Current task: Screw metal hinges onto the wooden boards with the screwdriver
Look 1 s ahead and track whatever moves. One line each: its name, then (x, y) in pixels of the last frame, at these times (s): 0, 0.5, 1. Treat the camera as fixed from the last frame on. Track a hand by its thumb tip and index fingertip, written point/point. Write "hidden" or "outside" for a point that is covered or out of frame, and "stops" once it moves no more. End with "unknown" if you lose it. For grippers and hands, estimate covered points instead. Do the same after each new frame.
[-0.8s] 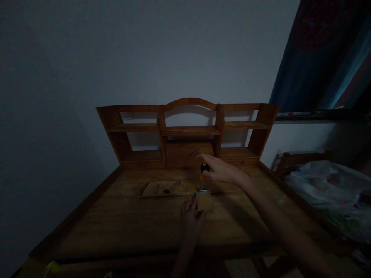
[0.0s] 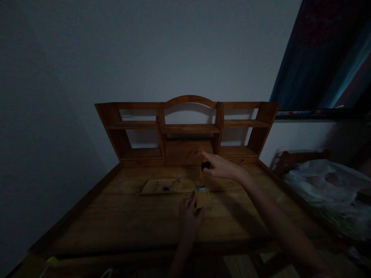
right hand: (203, 169)/(197, 158) (204, 169)/(197, 159) (196, 174)/(199, 161)

